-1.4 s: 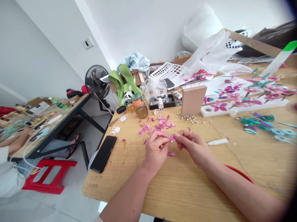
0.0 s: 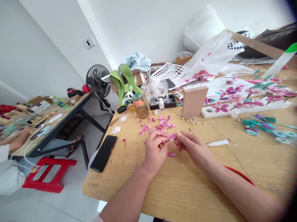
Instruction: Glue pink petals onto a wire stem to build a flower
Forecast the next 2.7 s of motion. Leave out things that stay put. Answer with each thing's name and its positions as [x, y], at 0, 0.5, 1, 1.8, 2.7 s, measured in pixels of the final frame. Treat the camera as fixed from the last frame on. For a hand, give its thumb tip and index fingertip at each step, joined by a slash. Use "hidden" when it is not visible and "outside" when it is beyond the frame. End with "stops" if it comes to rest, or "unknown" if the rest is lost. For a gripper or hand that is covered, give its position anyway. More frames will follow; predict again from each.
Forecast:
pink petal flower on wire stem: [172, 137] [168, 135] [165, 139] [170, 135] [156, 128]
left hand: [169, 140]/[171, 142] [169, 139]/[167, 139] [169, 137]/[165, 138] [170, 139]/[168, 139] [153, 129]/[154, 130]
right hand: [176, 133]/[176, 143] [176, 132]/[174, 141] [167, 143]/[165, 144] [172, 137]/[170, 141] [186, 127]/[179, 133]

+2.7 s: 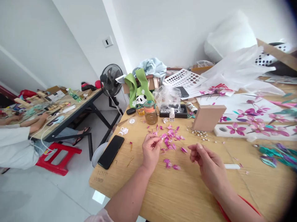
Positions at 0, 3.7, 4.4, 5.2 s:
pink petal flower on wire stem: [166, 139] [171, 144] [186, 157] [190, 162]
left hand: [162, 140]/[163, 140] [167, 146]/[169, 145] [180, 157]/[183, 158] [183, 161]/[187, 157]

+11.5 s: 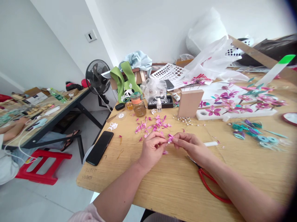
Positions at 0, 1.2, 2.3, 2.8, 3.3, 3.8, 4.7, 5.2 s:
right hand: [172, 139]/[176, 147] [171, 143]/[173, 145] [174, 140]/[175, 144] [174, 140]/[176, 145] [173, 139]/[176, 146] [173, 137]/[175, 147] [177, 131]/[179, 143] [185, 126]/[185, 132]

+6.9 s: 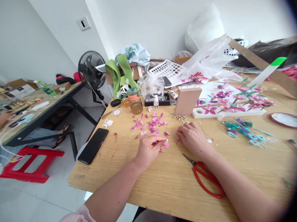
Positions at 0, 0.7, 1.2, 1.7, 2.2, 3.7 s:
left hand: [166, 142]/[168, 142] [167, 141]/[164, 139] [166, 139]/[162, 138] [167, 139]/[163, 139] [165, 140]/[163, 140] [164, 142]/[166, 142]
right hand: [179, 131]/[179, 135] [179, 128]/[180, 131] [172, 132]/[173, 131] [187, 123]/[189, 121] [191, 122]/[192, 121] [175, 137]/[169, 131]

